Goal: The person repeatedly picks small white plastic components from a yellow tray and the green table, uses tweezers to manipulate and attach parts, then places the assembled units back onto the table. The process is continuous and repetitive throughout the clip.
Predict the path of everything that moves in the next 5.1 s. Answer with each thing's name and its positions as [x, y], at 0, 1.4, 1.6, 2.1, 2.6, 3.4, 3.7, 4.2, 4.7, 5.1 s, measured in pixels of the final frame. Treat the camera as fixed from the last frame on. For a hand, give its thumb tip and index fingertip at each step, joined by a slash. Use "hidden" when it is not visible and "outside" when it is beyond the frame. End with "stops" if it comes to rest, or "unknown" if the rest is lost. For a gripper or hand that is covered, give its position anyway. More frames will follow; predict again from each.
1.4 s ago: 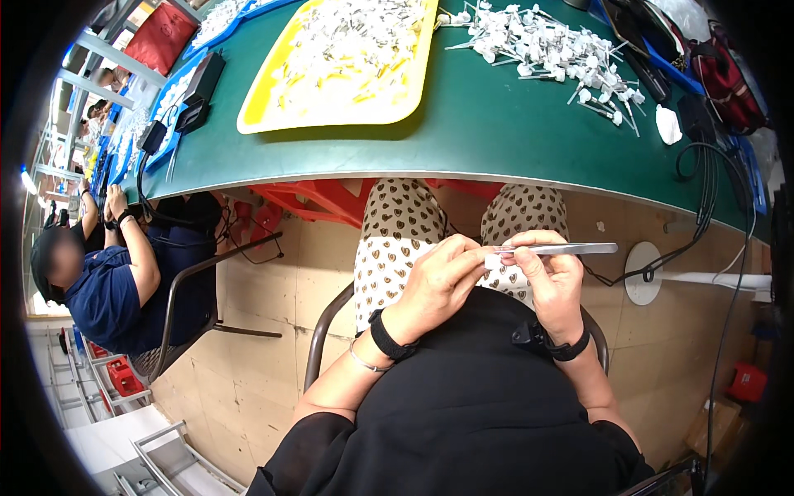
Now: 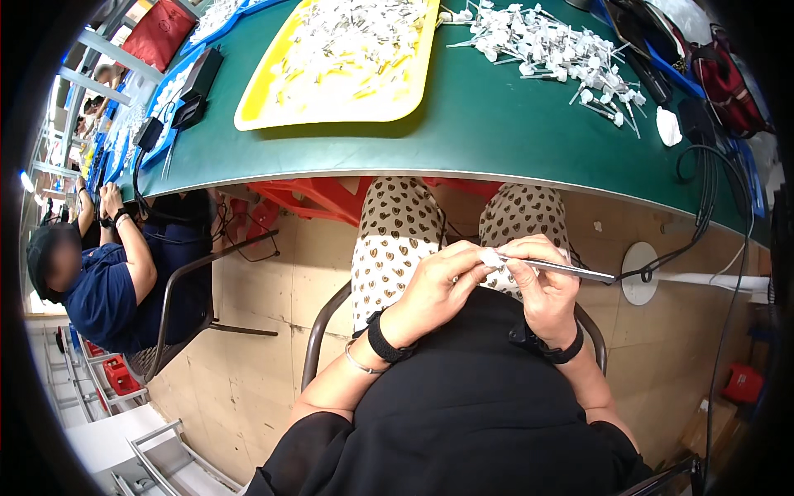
metal tweezers: [556, 268] [554, 267] [554, 267] [555, 263] [555, 264] [553, 264] [551, 269] [559, 265] [568, 256] [574, 253]
left hand: [486, 269]/[493, 259] [486, 272]/[495, 260] [488, 273]/[493, 263] [490, 272]/[494, 261] [489, 272]/[494, 261] [489, 273]/[493, 263] [488, 272]/[494, 261] [486, 267]/[496, 254] [480, 255]/[492, 240] [346, 54]/[325, 41]
right hand: [506, 261]/[507, 252] [505, 262]/[505, 254] [506, 262]/[506, 254] [508, 259]/[507, 253] [510, 260]/[508, 252] [509, 259]/[506, 254] [505, 260]/[504, 255] [510, 262]/[512, 255] [524, 253]/[522, 244] [528, 249]/[528, 240]

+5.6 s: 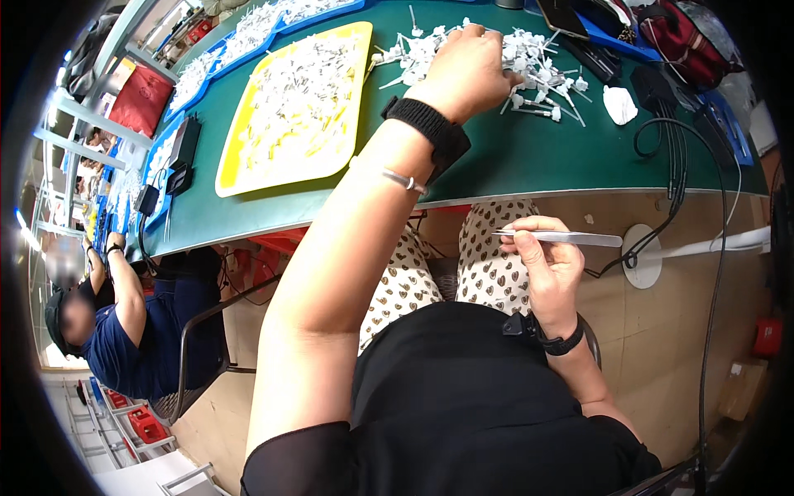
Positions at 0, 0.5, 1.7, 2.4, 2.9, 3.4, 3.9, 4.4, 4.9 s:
metal tweezers: [560, 237] [563, 234] [547, 250] [557, 251] [513, 270] [498, 275] [499, 269] stops
white plastic component with stem: hidden hidden hidden [462, 221] [450, 272] [444, 280] stops
pile of white plastic components: [496, 58] [504, 73] [467, 84] stops
left hand: [517, 79]/[493, 38] [504, 85]/[477, 67] [507, 167]/[492, 158] [467, 235]/[472, 224] [450, 284]/[451, 274] [446, 285]/[441, 278] stops
right hand: [514, 236]/[514, 226] [515, 231]/[516, 223] [499, 249]/[500, 240] [526, 249]/[520, 232] [471, 276]/[469, 263] [453, 280]/[450, 271] stops

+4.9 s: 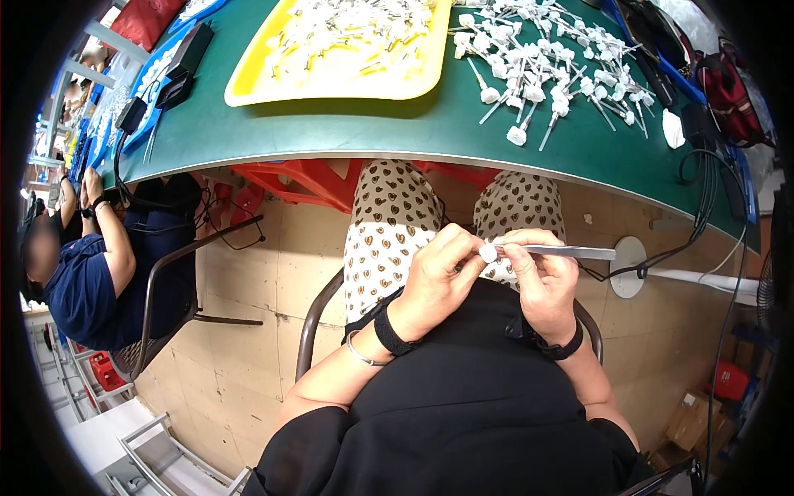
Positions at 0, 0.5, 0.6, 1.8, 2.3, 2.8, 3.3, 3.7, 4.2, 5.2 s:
metal tweezers: [555, 250] [548, 257] [555, 249] [552, 255] [548, 263] [550, 259] [550, 258] [549, 260] [555, 248] [591, 240]
left hand: [486, 254]/[481, 253] [482, 257]/[477, 254] [484, 256]/[481, 251] [487, 257]/[491, 246] [487, 260]/[493, 248] [488, 258]/[494, 245] [487, 260]/[495, 246] [487, 262]/[496, 249] [485, 256]/[491, 249] [519, 143]/[526, 135]
right hand: [507, 247]/[505, 243] [502, 250]/[500, 249] [507, 248]/[505, 245] [503, 252]/[502, 245] [500, 256]/[499, 249] [500, 255]/[499, 245] [502, 253]/[500, 246] [499, 255]/[499, 251] [508, 252]/[505, 242] [558, 234]/[553, 224]

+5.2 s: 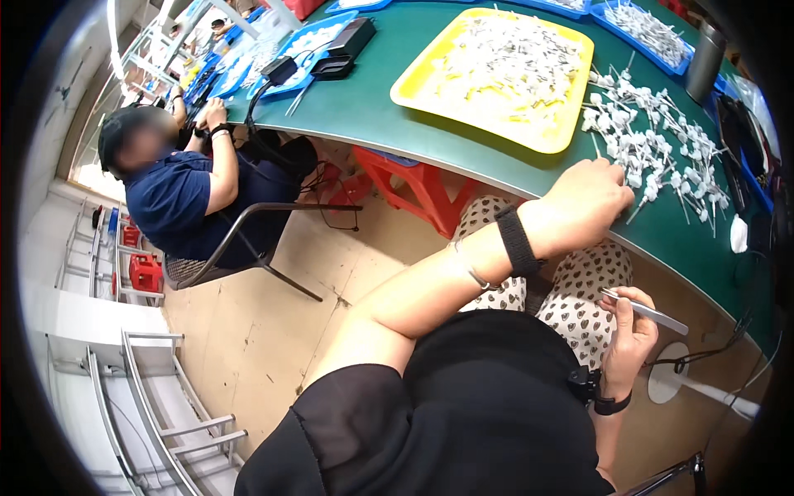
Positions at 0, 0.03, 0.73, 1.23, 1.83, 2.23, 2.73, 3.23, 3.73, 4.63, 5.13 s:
metal tweezers: [646, 311] [646, 310] [645, 311] [634, 313] [622, 320] [614, 328] [613, 327] [619, 315] stops
white plastic component with stem: hidden hidden [610, 171] [568, 299] [567, 302] stops
left hand: [612, 213]/[619, 208] [614, 213]/[619, 208] [625, 199]/[627, 179] [563, 312]/[570, 299] [558, 310]/[566, 301] stops
right hand: [622, 298]/[620, 289] [622, 298]/[620, 289] [623, 299]/[620, 291] [607, 303]/[606, 291] [584, 306]/[586, 297] [580, 304]/[583, 299] stops

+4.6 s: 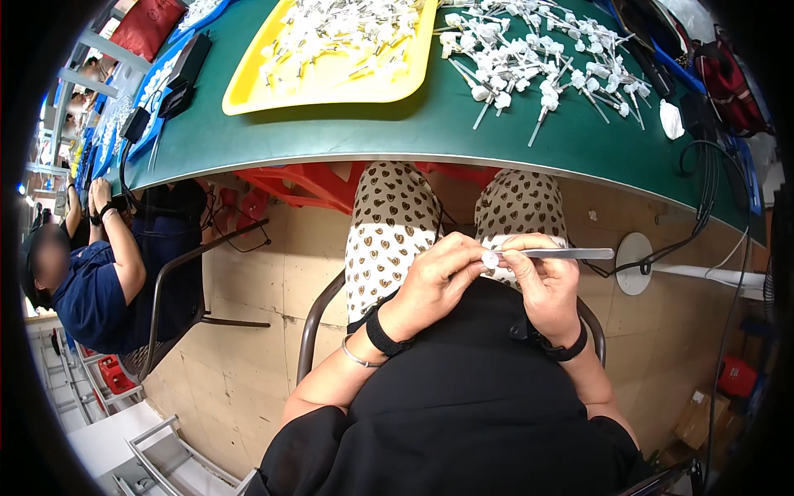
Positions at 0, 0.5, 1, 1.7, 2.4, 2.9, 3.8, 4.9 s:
metal tweezers: [555, 253] [556, 251] [556, 256] [557, 263] [554, 263] [554, 263] [555, 248] [565, 241]
white plastic component with stem: [490, 258] [490, 258] [491, 259] [489, 256] [489, 258] [489, 259] [482, 256] [472, 229]
left hand: [482, 268]/[489, 254] [482, 266]/[490, 254] [481, 266]/[490, 254] [480, 264]/[488, 251] [481, 266]/[488, 252] [483, 268]/[489, 254] [481, 262]/[489, 254] [468, 233]/[473, 227]
right hand: [507, 252]/[503, 249] [508, 251]/[503, 248] [505, 254]/[504, 251] [503, 259]/[504, 249] [502, 258]/[503, 251] [500, 259]/[502, 253] [511, 251]/[507, 241] [521, 241]/[518, 233]

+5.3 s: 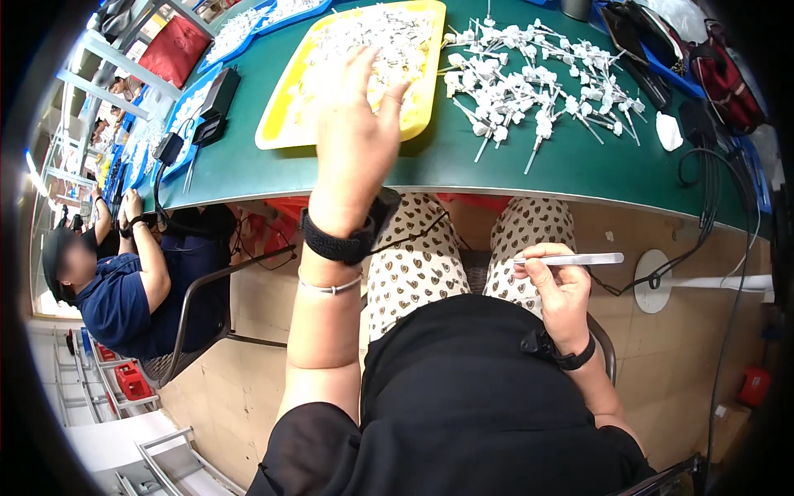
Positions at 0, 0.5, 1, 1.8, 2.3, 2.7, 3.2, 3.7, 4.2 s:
metal tweezers: [568, 259] [568, 261] [574, 269] [558, 278] stops
white plastic component with stem: [500, 133] [498, 198] [492, 256] [496, 274] stops
left hand: [408, 88]/[392, 57] [479, 120]/[477, 114] [490, 268]/[498, 254] [491, 282]/[492, 273] stops
right hand: [528, 260]/[524, 255] [528, 261]/[524, 254] [534, 269]/[531, 256] [511, 275]/[511, 267] stops

